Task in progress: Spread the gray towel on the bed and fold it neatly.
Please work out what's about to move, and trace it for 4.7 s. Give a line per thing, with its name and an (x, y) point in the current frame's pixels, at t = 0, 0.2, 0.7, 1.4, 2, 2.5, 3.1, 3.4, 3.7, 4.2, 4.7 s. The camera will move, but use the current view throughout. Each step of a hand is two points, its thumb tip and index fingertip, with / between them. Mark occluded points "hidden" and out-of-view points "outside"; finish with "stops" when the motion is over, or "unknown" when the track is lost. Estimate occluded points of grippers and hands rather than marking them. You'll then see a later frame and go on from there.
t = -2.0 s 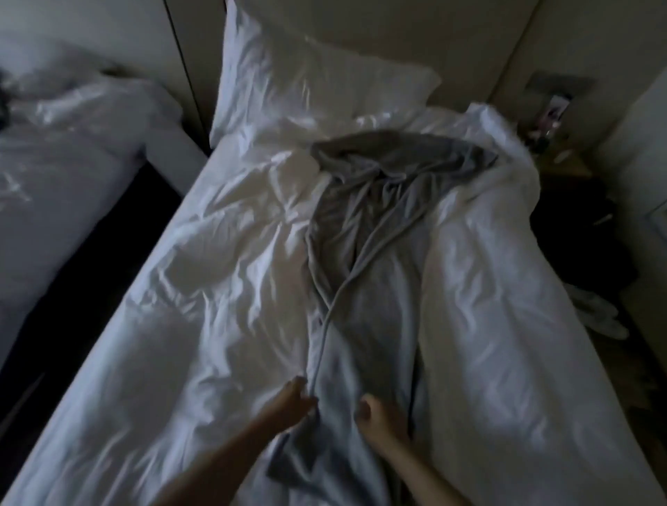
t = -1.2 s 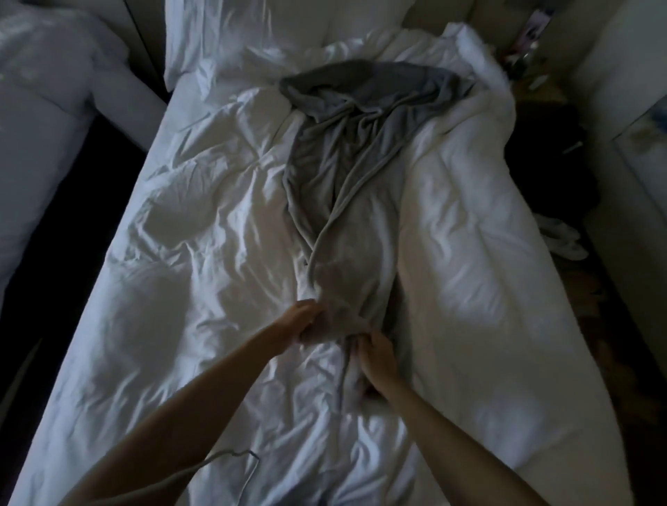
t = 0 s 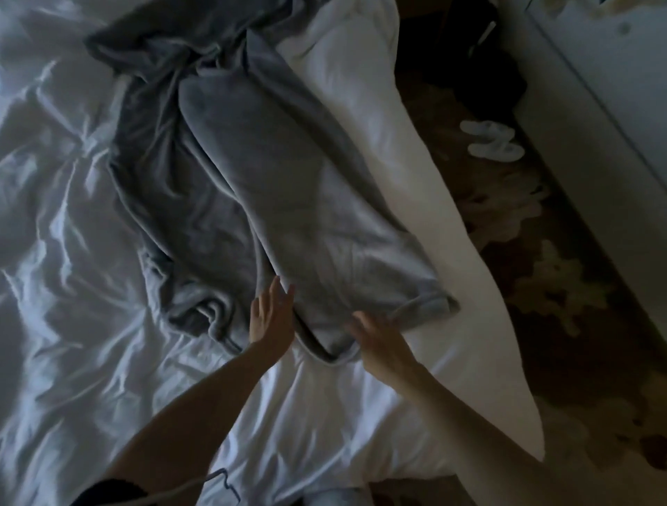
gray towel: (266, 188) (262, 192) (236, 225) (177, 280) outside outside (157, 191) (156, 209) (153, 224) (150, 223) (133, 187)
left hand: (288, 319)/(291, 288) (287, 308)/(296, 309) (152, 434)/(158, 416) (92, 482)/(94, 458) unknown
right hand: (368, 351)/(353, 331) (364, 353)/(360, 336) (352, 382)/(354, 367) (306, 440)/(308, 414) unknown

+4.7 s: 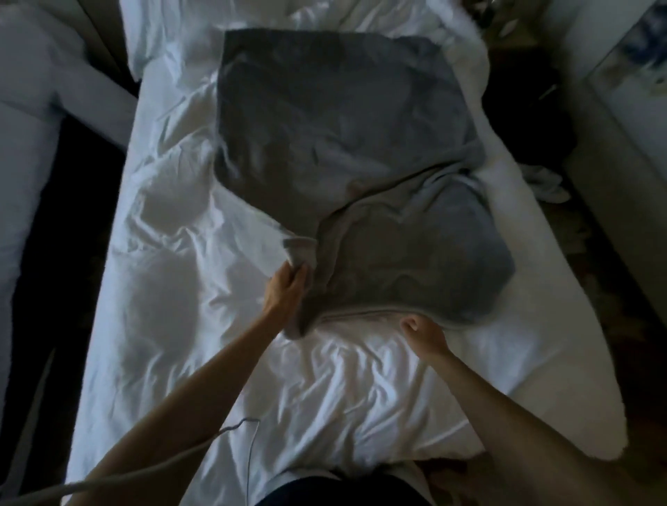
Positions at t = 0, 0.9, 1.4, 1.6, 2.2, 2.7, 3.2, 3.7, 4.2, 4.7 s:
gray towel: (360, 172) (437, 170) (456, 168) (458, 174) (426, 150) (391, 134) (394, 112) (402, 102) (429, 107) (419, 112)
left hand: (303, 265)/(306, 273) (421, 286)/(419, 294) (424, 295)/(419, 298) (420, 282)/(420, 291) (428, 227)/(418, 255) (418, 190)/(421, 198) (423, 176)/(435, 176) (437, 165)/(446, 153) (371, 178)/(362, 163) (247, 154)/(254, 154)
right hand: (404, 326)/(402, 326) (506, 272)/(490, 275) (551, 270)/(562, 266) (539, 259)/(533, 260) (465, 245)/(474, 228) (452, 194)/(447, 191) (440, 170)/(434, 130) (439, 138)/(446, 130) outside outside

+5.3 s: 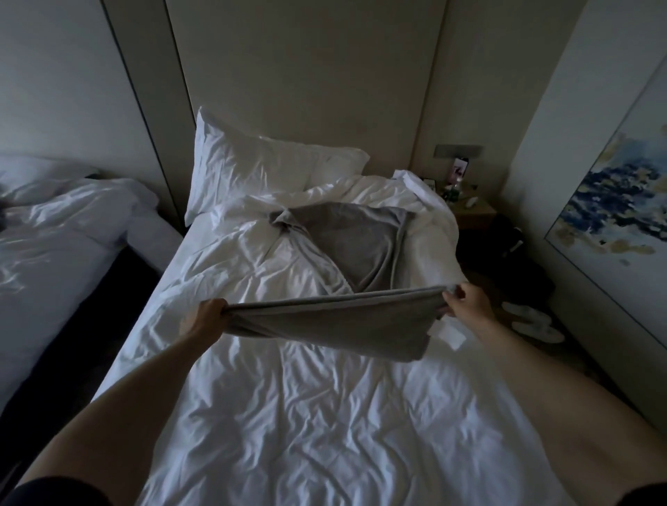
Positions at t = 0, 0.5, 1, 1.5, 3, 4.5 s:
gray towel: (352, 297) (366, 159) (360, 298) (382, 276) outside (384, 374)
left hand: (224, 316)/(225, 321) (200, 95)/(211, 80) (233, 357)/(236, 359) (214, 259)/(225, 248) outside (417, 474)/(416, 467)
right hand: (445, 293)/(449, 296) (539, 118)/(539, 115) (487, 349)/(483, 345) (504, 236)/(500, 236) outside outside

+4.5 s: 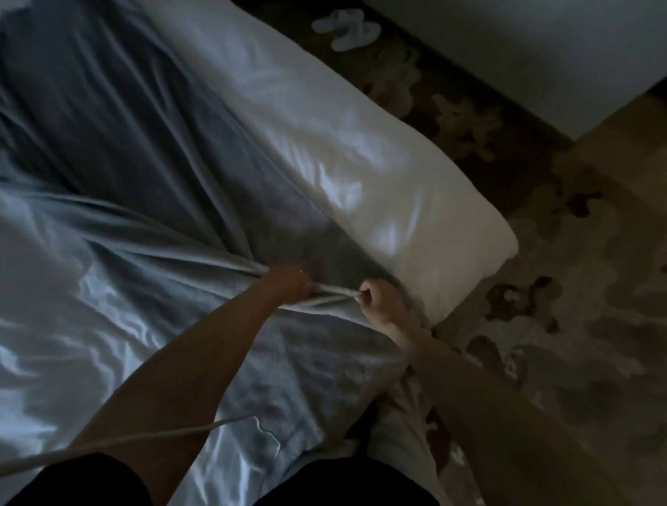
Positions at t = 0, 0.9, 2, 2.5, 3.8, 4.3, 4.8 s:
gray towel: (208, 230) (306, 224) (222, 220) (218, 208) (206, 195) (204, 203) (224, 229)
left hand: (307, 286)/(305, 278) (367, 207)/(375, 204) (202, 301)/(191, 300) (179, 245)/(170, 253) (120, 263)/(119, 270) (154, 268)/(150, 287) (201, 333)/(202, 341)
right hand: (359, 294)/(362, 297) (417, 251)/(419, 247) (295, 200)/(295, 183) (290, 173)/(303, 176) (289, 132)/(295, 136) (286, 165)/(299, 151) (338, 219)/(347, 218)

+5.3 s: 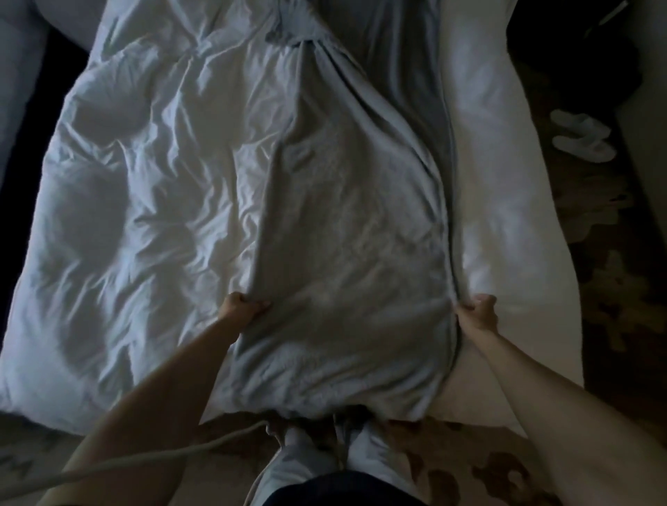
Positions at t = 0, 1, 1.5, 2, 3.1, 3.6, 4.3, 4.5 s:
gray towel: (354, 214) (343, 316) (357, 262) (389, 196) (404, 162) (385, 152) (406, 114) (397, 122)
left hand: (270, 302)/(253, 306) (246, 453)/(238, 446) (277, 382)/(276, 367) (394, 297)/(395, 293) (453, 264)/(482, 265) (427, 208)/(439, 201) (468, 182)/(471, 188) (462, 179)/(474, 181)
right hand: (453, 301)/(471, 303) (457, 455)/(464, 450) (459, 399)/(457, 390) (436, 327)/(442, 318) (473, 317)/(481, 314) (439, 229)/(443, 238) (477, 222)/(479, 228) (466, 216)/(470, 219)

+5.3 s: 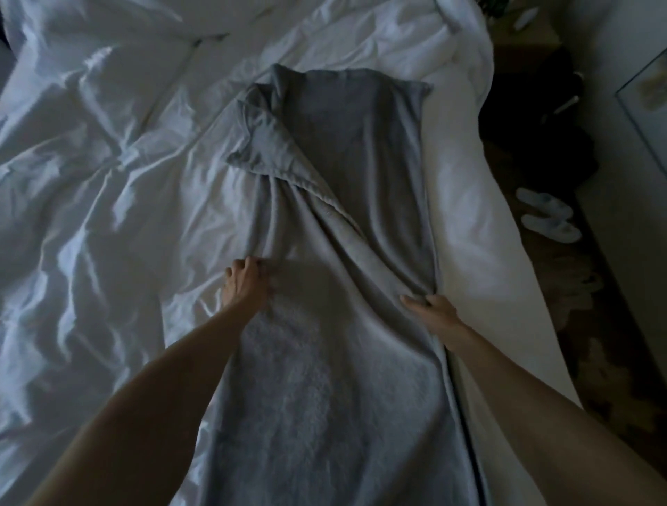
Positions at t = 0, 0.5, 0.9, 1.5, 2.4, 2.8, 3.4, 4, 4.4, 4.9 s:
gray towel: (339, 303) (334, 291) (342, 277) (350, 271) (338, 435) (348, 464) outside (344, 500) (340, 438) (352, 415)
left hand: (265, 276)/(259, 264) (267, 261)/(252, 259) (265, 239)/(250, 241) (262, 214)/(255, 224) (195, 363)/(193, 373) (19, 263)/outside outside (234, 385)/(238, 368) (255, 308)/(250, 288) (279, 275)/(273, 278)
right hand: (401, 295)/(415, 301) (425, 262)/(432, 277) (428, 240)/(437, 259) (443, 218)/(454, 220) (458, 366)/(471, 363) (658, 252)/(623, 269) outside (386, 395)/(392, 379) (390, 338)/(393, 333) (448, 286)/(450, 293)

